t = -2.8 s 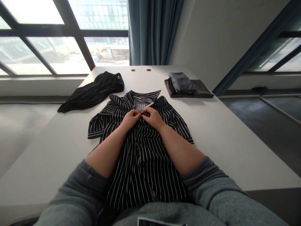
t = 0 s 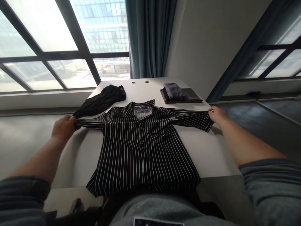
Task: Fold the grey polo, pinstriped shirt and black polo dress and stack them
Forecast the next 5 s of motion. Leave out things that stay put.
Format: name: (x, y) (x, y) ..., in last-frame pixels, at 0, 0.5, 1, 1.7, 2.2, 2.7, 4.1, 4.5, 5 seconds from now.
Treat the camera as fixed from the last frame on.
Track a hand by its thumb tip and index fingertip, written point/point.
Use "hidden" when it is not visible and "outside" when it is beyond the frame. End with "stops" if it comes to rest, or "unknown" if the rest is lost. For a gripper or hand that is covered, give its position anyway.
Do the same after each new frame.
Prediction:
black pinstriped shirt: (142, 143) (142, 143) (143, 142) (143, 141) (144, 141) (143, 139) stops
right hand: (209, 112)/(207, 112) (200, 116)/(198, 113) (170, 116)/(167, 113) (155, 111)/(150, 110) (147, 103)/(147, 103) (144, 107)/(142, 108) (143, 110)/(142, 109) stops

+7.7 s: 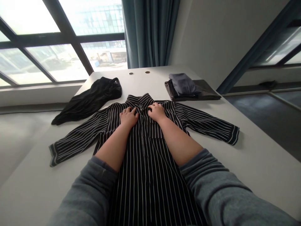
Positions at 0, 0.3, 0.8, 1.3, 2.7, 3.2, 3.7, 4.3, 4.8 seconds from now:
black pinstriped shirt: (144, 149) (145, 148) (145, 149) (145, 149) (146, 156) stops
left hand: (139, 113)/(137, 109) (138, 111)/(137, 108) (137, 108)/(140, 106) (136, 106)/(137, 106) (137, 123)/(139, 122) (140, 119)/(141, 118) (145, 126)/(145, 125) (140, 125)/(140, 122) (137, 127)/(142, 125)
right hand: (149, 110)/(147, 108) (149, 109)/(145, 107) (146, 107)/(142, 104) (145, 107)/(143, 106) (149, 119)/(148, 118) (149, 122)/(145, 121) (151, 121)/(146, 122) (151, 121)/(145, 121) (153, 117)/(148, 118)

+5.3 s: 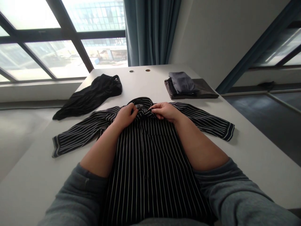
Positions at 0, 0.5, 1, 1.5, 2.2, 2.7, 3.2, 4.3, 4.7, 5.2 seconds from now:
left hand: (137, 111)/(136, 112) (138, 110)/(138, 109) (141, 111)/(141, 111) (141, 111)/(142, 110) (142, 111)/(143, 111) (145, 113)/(145, 112) (145, 115)/(145, 113) (144, 114)/(145, 112) (142, 115)/(144, 110) (126, 115)/(128, 115)
right hand: (150, 112)/(148, 111) (150, 115)/(148, 110) (147, 113)/(149, 110) (148, 111)/(149, 109) (148, 114)/(145, 113) (147, 115)/(145, 113) (148, 115)/(147, 114) (147, 110)/(146, 112) (150, 113)/(147, 112) (158, 118)/(154, 116)

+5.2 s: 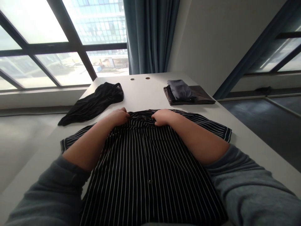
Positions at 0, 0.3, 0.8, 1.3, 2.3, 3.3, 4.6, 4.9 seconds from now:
black pinstriped shirt: (147, 157) (146, 153) (146, 149) (146, 149) (145, 144) (145, 146) (146, 165) (146, 166)
left hand: (128, 121)/(129, 121) (127, 107)/(124, 109) (125, 89)/(127, 86) (125, 90)/(128, 89) (131, 96)/(131, 94) (123, 102)/(126, 100) (135, 135)/(135, 132) (136, 135)/(134, 139)
right hand: (157, 124)/(154, 122) (156, 107)/(155, 105) (152, 94)/(153, 91) (154, 102)/(153, 96) (148, 98)/(148, 97) (154, 101)/(153, 100) (141, 135)/(136, 129) (143, 131)/(140, 132)

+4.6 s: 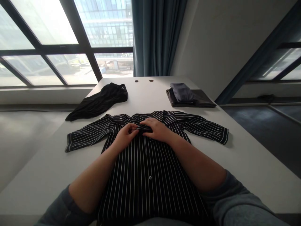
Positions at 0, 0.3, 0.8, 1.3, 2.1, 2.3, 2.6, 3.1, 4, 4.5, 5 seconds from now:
left hand: (139, 131)/(138, 129) (140, 130)/(138, 135) (139, 129)/(136, 133) (140, 133)/(137, 129) (130, 129)/(129, 129) (134, 131)/(138, 125) (146, 128)/(147, 126) (136, 119)/(138, 118) (143, 123)/(146, 122) (141, 121)/(143, 120) (136, 118)/(137, 117)
right hand: (144, 131)/(140, 126) (147, 128)/(143, 129) (151, 126)/(147, 126) (156, 120)/(153, 120) (165, 124)/(161, 123) (164, 123)/(159, 121) (160, 120)/(159, 117) (161, 120)/(159, 118) (157, 126)/(153, 118) (157, 129)/(156, 128) (157, 125)/(154, 120)

